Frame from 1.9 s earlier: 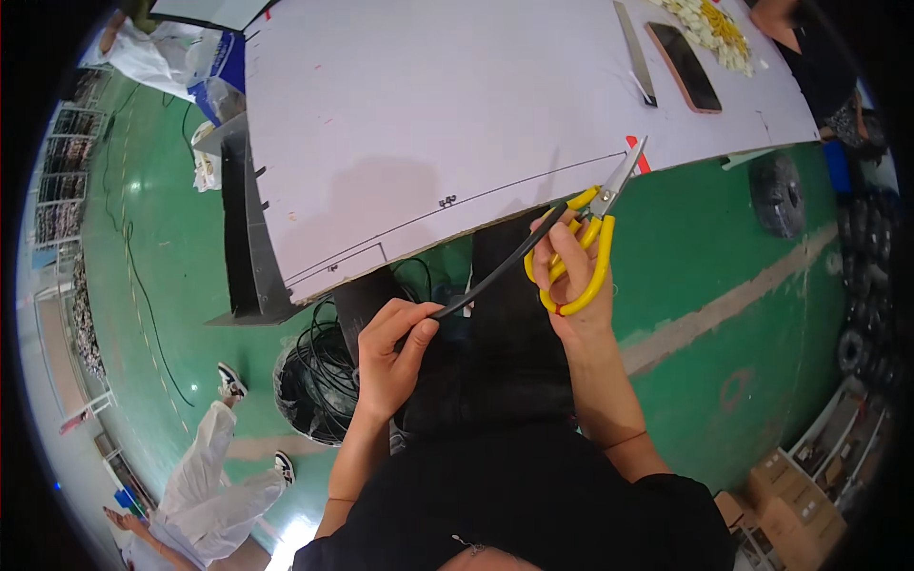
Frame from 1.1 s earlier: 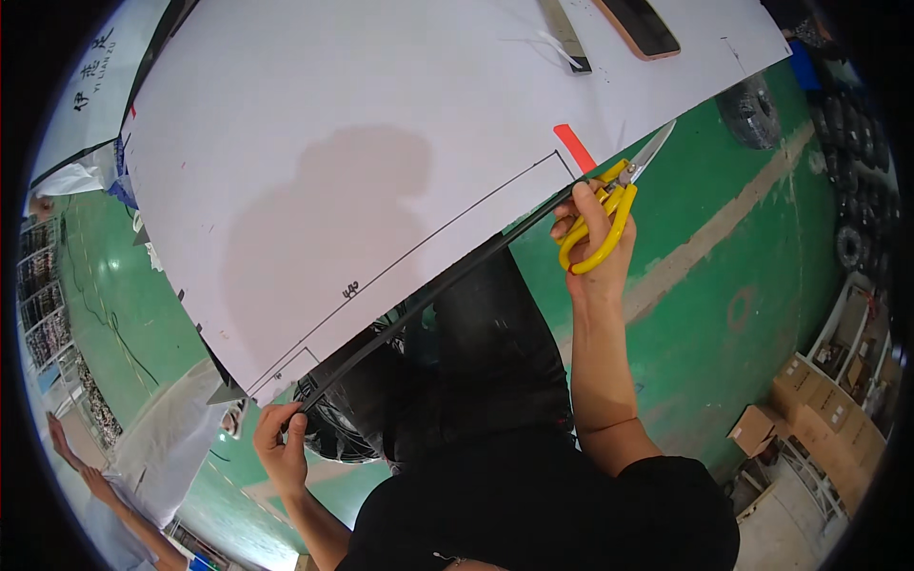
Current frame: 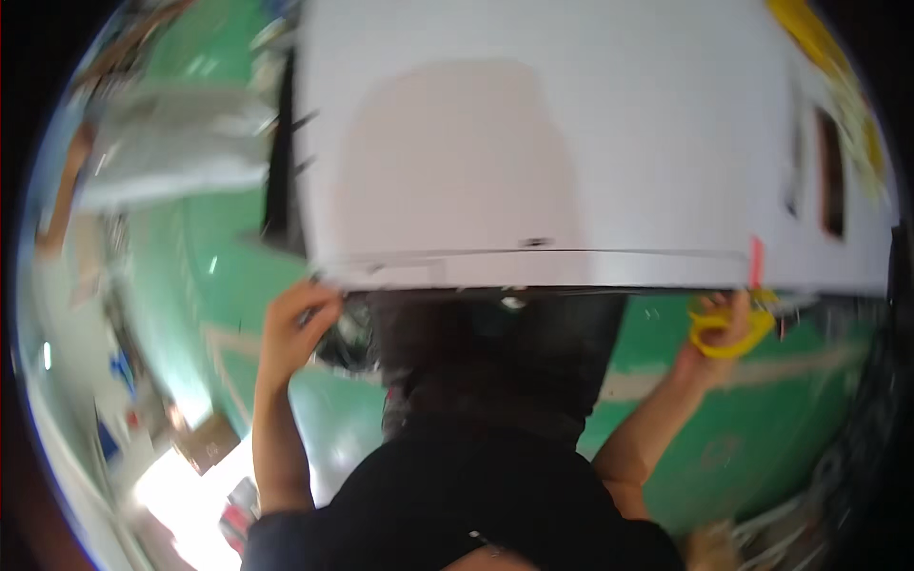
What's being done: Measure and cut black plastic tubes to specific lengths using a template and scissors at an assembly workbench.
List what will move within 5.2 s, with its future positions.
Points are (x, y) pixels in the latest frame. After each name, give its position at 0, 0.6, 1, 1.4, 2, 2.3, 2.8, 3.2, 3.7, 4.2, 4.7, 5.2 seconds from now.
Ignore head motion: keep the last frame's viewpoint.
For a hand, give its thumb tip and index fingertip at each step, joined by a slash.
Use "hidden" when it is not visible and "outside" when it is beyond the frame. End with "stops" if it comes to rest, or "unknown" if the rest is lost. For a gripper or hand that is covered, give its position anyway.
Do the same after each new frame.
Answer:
yellow-handled scissors: (757, 311) (772, 305) (773, 305) hidden (379, 203) (370, 204) (446, 157) (578, 237) (758, 308) (759, 308) (759, 305) (744, 293)
long coiled black tubing: (528, 293) (513, 271) (517, 272) (440, 1) (334, 89) (329, 124) (334, 209) (418, 273) (555, 278) (565, 279) (566, 277) (539, 283)
left hand: (334, 309)/(334, 302) (331, 290)/(331, 279) (333, 285)/(336, 275) (306, 179)/(322, 180) (312, 163)/(335, 167) (311, 170)/(334, 176) (324, 229)/(345, 213) (359, 309)/(363, 293) (321, 298)/(320, 293) (311, 295)/(312, 291) (309, 296)/(308, 291) (308, 305)/(306, 304)
right hand: (741, 299)/(743, 295) (773, 290)/(764, 284) (778, 291)/(768, 288) unknown

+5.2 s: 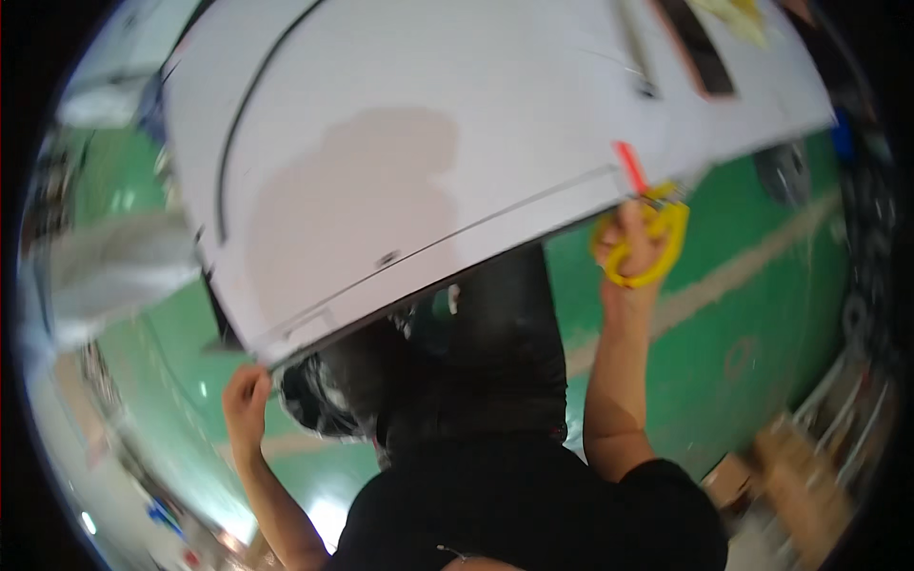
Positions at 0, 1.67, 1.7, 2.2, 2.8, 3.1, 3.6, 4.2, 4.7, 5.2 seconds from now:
yellow-handled scissors: (656, 211) (275, 257) (271, 256) (241, 275) (294, 249) (571, 233) (676, 213) (679, 211) (692, 220) (697, 207)
long coiled black tubing: (436, 288) (210, 179) (208, 179) (200, 225) (277, 309) (381, 310) (456, 276) (460, 271) (428, 289) (412, 290)
left hand: (267, 377)/(267, 377) (209, 247)/(226, 247) (208, 247)/(226, 247) (199, 257)/(219, 256) (262, 335)/(264, 303) (293, 375)/(293, 368) (271, 367)/(269, 364) (267, 362)/(265, 359) (279, 365)/(277, 358) (278, 358)/(278, 348)
right hand: (635, 207)/(638, 209) (264, 305)/(323, 286) (258, 302)/(319, 286) (227, 330)/(288, 285) (289, 313)/(288, 297) (508, 254)/(489, 246) (643, 209)/(641, 204) (645, 209)/(639, 203) (676, 206)/(677, 198) (683, 188)/(674, 194)

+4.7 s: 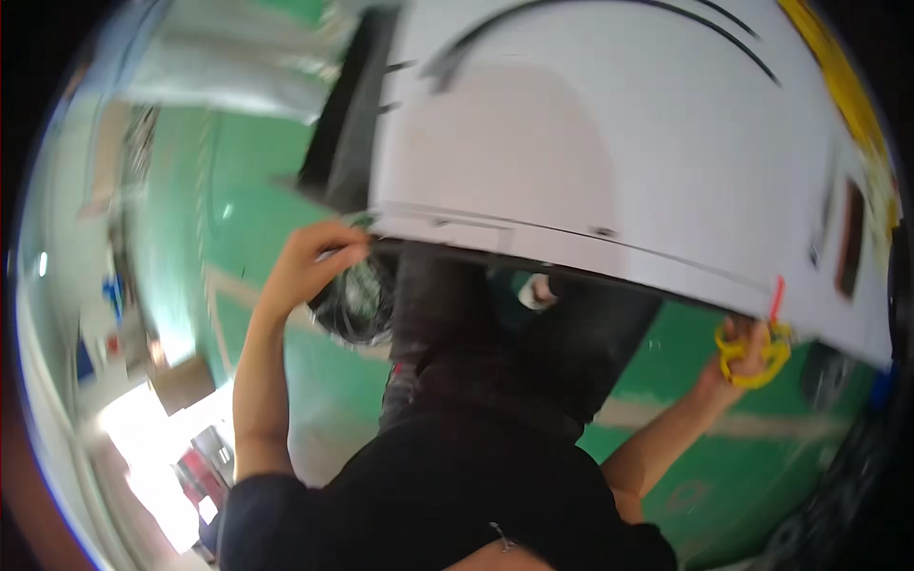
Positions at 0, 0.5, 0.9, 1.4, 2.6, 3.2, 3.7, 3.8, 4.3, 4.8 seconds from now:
yellow-handled scissors: (765, 344) (777, 337) (788, 349) (559, 143) (509, 135) (768, 347) (763, 341) stops
long coiled black tubing: (564, 271) (546, 263) (541, 263) (444, 33) (429, 176) (586, 267) (596, 278) (597, 277) (601, 280) (573, 272)
left hand: (359, 254)/(359, 246) (368, 247)/(372, 237) (361, 238)/(365, 230) (391, 89)/(402, 96) (402, 195)/(413, 178) (346, 241)/(350, 235) (343, 244)/(343, 238) (341, 244)/(340, 237) (344, 246)/(344, 241) (374, 250)/(374, 242)
right hand: (762, 327)/(764, 321) (777, 317)/(767, 317) (797, 321)/(788, 318) (548, 170)/(556, 175) (450, 196)/(451, 180) (750, 321)/(741, 308) (749, 316)/(741, 316) (749, 317)/(741, 316) (751, 321)/(741, 320) (758, 322)/(754, 321)

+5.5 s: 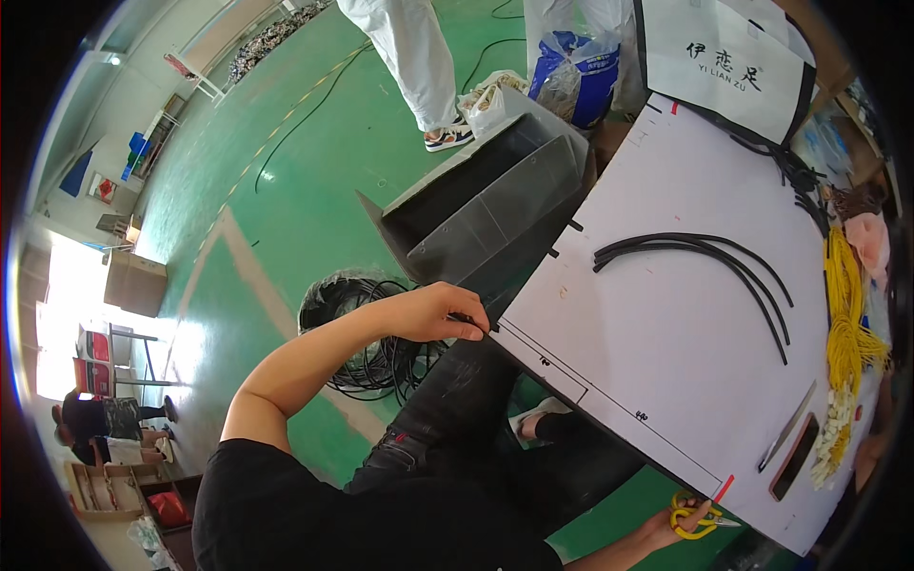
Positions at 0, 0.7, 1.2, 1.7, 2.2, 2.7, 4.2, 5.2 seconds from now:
yellow-handled scissors: (704, 518) (795, 457) (640, 344) (618, 326) (632, 326) (594, 333) (707, 514) (699, 507)
long coiled black tubing: (593, 421) (667, 331) (647, 237) (627, 261) (606, 272) (529, 333) (619, 440) (604, 436)
left hand: (477, 338)/(483, 332) (523, 282)/(523, 284) (601, 251)/(594, 261) (606, 268)/(600, 276) (602, 278)/(595, 285) (507, 337)/(528, 316) (451, 326)/(450, 320) (436, 330)/(430, 324)
right hand: (713, 504)/(701, 503) (805, 447)/(802, 444) (630, 364)/(615, 369) (605, 349)/(596, 353) (618, 342)/(609, 356) (544, 341)/(555, 334) (703, 498)/(697, 499) (695, 496)/(695, 498)

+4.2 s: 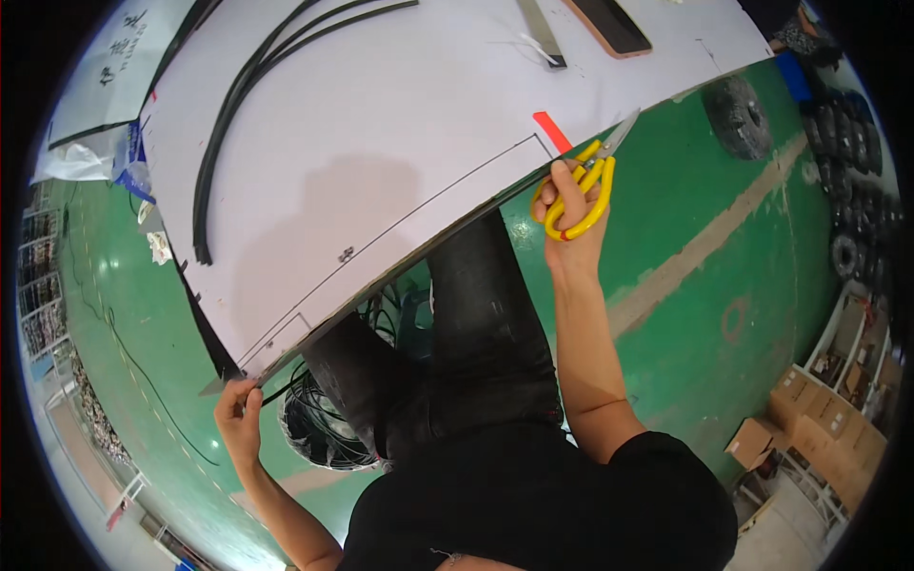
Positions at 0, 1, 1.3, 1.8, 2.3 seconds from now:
yellow-handled scissors: (593, 164) (577, 172) (609, 168) (614, 162) (645, 74)
long coiled black tubing: (400, 268) (386, 287) (367, 299) (366, 298) (262, 267)
left hand: (257, 393)/(255, 390) (257, 408)/(256, 407) (265, 393)/(263, 387) (262, 383)/(262, 375) (203, 386)/(209, 380)
right hand: (560, 165)/(561, 170) (554, 173)/(561, 172) (580, 157)/(583, 164) (596, 148)/(592, 153) (597, 53)/(600, 65)

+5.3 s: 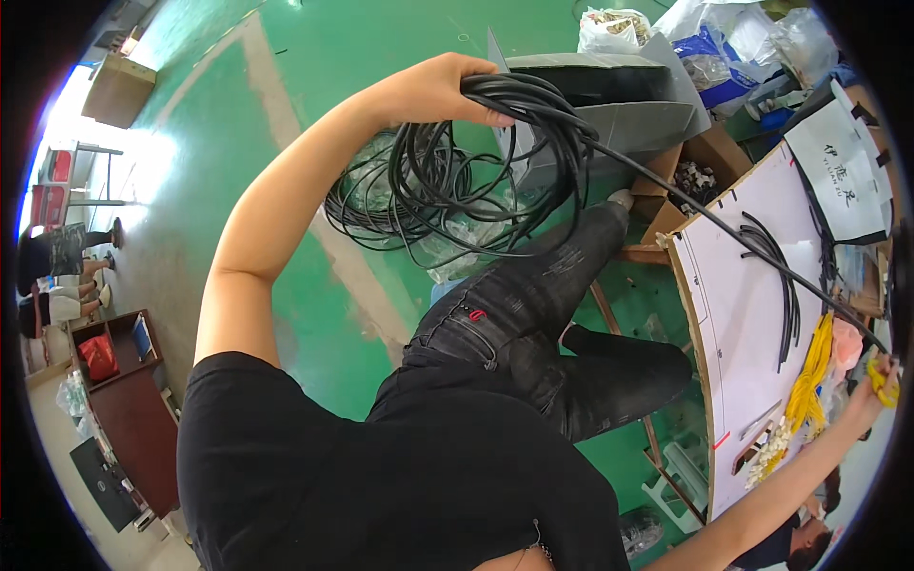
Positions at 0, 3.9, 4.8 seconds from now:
yellow-handled scissors: (883, 380) hidden (696, 391)
long coiled black tubing: (550, 121) (433, 62) (679, 370)
left hand: (501, 123)/(493, 102) outside (673, 370)/(659, 372)

